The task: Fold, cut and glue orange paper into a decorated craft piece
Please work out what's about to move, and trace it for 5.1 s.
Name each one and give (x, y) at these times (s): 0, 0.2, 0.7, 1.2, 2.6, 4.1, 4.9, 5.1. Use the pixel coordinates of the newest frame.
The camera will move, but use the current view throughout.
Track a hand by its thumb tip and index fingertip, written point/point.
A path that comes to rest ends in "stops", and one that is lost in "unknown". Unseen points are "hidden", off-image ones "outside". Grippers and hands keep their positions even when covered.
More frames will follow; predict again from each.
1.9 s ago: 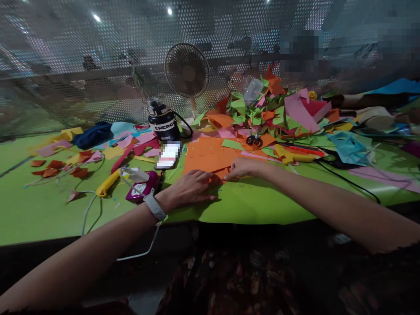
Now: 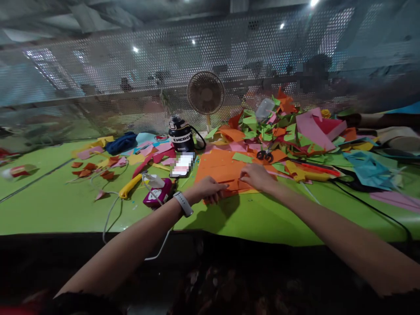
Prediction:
folded orange paper piece: (230, 185) (229, 179) (230, 167) (231, 167) (230, 171) (230, 171) (237, 176) (239, 178)
left hand: (233, 187)/(221, 199) (234, 172)/(225, 187) (236, 164)/(233, 163) (236, 166)/(233, 163) (233, 165)/(227, 158) (234, 165)/(228, 159) (220, 152)/(218, 153) (238, 184)/(237, 181)
right hand: (242, 179)/(241, 179) (244, 168)/(242, 169) (241, 160)/(241, 164) (236, 166)/(239, 169) (236, 168)/(244, 174) (239, 171)/(243, 175) (243, 172)/(250, 177) (240, 179)/(244, 183)

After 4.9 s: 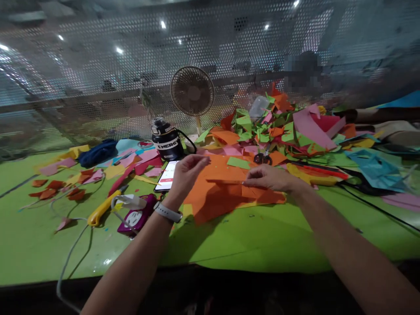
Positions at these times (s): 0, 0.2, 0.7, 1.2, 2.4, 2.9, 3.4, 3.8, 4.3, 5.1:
folded orange paper piece: (235, 188) (237, 192) (229, 179) (232, 196) (241, 190) (243, 192) (242, 193) (240, 196) (238, 197) (235, 199)
left hand: (213, 162)/(210, 161) (237, 200)/(234, 195) (233, 183)/(227, 185) (235, 186)/(231, 188) (241, 189)/(235, 185) (242, 189)/(234, 186) (241, 187)/(233, 187) (242, 188)/(236, 196) (241, 190)/(235, 194) (239, 192)/(237, 194)
right hand: (242, 184)/(250, 188) (238, 193)/(244, 196) (244, 182)/(234, 182) (241, 190)/(237, 189) (239, 177)/(241, 179) (240, 176)/(242, 177) (239, 177)/(240, 168) (236, 181)/(237, 173) (233, 185)/(243, 189) (232, 185)/(243, 192)

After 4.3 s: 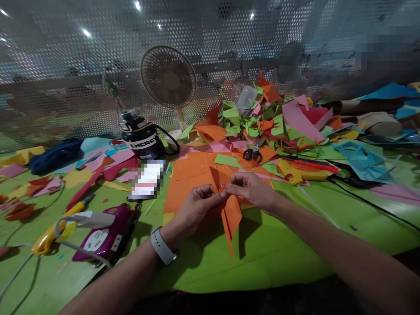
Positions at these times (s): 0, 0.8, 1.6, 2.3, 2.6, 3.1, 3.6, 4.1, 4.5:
folded orange paper piece: (226, 203) (222, 205) (223, 202) (223, 192) (221, 189) (223, 192) (222, 190) (219, 187) (218, 191)
left hand: (229, 194)/(222, 199) (226, 197)/(225, 198) (223, 201)/(223, 196) (222, 188)/(220, 192) (218, 183)/(217, 187) (224, 194)/(220, 191) (225, 191)/(221, 192) (222, 188)/(218, 189) (220, 189)/(217, 192)
right hand: (219, 189)/(232, 192) (219, 190)/(232, 196) (219, 191)/(231, 196) (230, 172)/(232, 188) (221, 186)/(232, 189) (222, 189)/(233, 189) (223, 188)/(233, 188) (226, 187)/(223, 182) (228, 196)/(224, 189)

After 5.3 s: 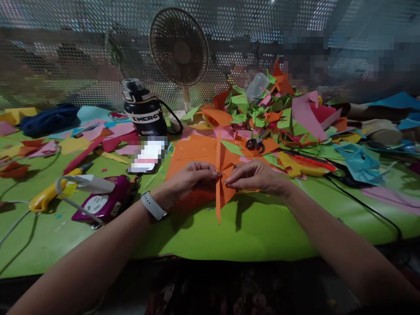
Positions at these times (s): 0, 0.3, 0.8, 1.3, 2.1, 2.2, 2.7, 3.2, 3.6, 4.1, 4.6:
folded orange paper piece: (222, 179) (220, 180) (218, 174) (218, 176) (218, 185) (219, 186) (220, 186) (219, 175) (221, 164) (224, 169) (227, 178)
left hand: (223, 175)/(218, 178) (228, 175)/(219, 183) (228, 171)/(215, 178) (228, 172)/(216, 180) (226, 185)/(224, 189) (225, 186)/(223, 189) (219, 187)/(219, 190) (222, 169)/(220, 172) (223, 172)/(220, 173) (225, 179)/(221, 178) (223, 181)/(219, 182)
right hand: (232, 189)/(227, 184) (230, 190)/(225, 185) (224, 171)/(233, 179) (222, 178)/(227, 184) (223, 189)/(228, 191) (224, 189)/(228, 191) (224, 189)/(228, 192) (227, 178)/(230, 182) (232, 159)/(232, 171) (228, 170)/(229, 160) (247, 148)/(241, 152)

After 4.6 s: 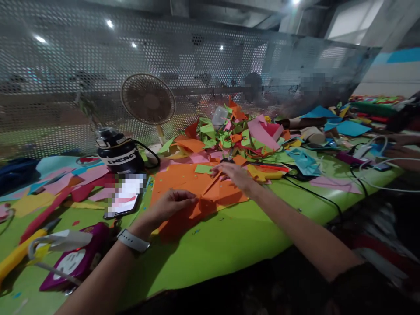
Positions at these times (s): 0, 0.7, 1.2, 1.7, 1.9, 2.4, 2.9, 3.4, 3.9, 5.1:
folded orange paper piece: (205, 197) (208, 213) (206, 189) (199, 188) (196, 187) (183, 182) (191, 191) (184, 184) (188, 184) (189, 184)
left hand: (201, 201)/(199, 202) (202, 214)/(195, 223) (179, 179)/(175, 185) (197, 182)/(200, 190) (196, 182)/(197, 191) (185, 176)/(183, 184) (196, 185)/(196, 193) (195, 182)/(197, 189) (202, 187)/(203, 190) (204, 190)/(204, 191)
right hand: (217, 168)/(213, 172) (213, 216)/(218, 214) (217, 193)/(217, 191) (202, 196)/(203, 185) (201, 195)/(202, 184) (208, 200)/(202, 192) (206, 205)/(197, 202) (203, 193)/(204, 195) (202, 187)/(209, 190) (203, 189)/(211, 191)

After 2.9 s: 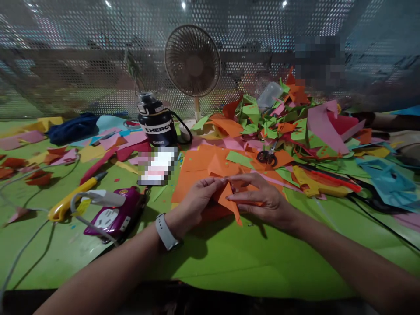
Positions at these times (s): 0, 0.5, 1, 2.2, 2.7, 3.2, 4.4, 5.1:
folded orange paper piece: (222, 185) (217, 175) (220, 175) (221, 175) (221, 177) (219, 176) (214, 174) (210, 176)
left hand: (230, 179)/(226, 187) (230, 176)/(229, 184) (238, 186)/(237, 187) (238, 189)/(237, 188) (238, 188)/(237, 188) (238, 188)/(237, 189) (233, 183)/(231, 181) (232, 179)/(229, 178)
right hand: (237, 206)/(227, 200) (236, 193)/(237, 194) (237, 184)/(242, 188) (236, 185)/(244, 190) (235, 188)/(243, 191) (233, 189)/(242, 192) (235, 192)/(232, 191) (232, 190)/(234, 195)

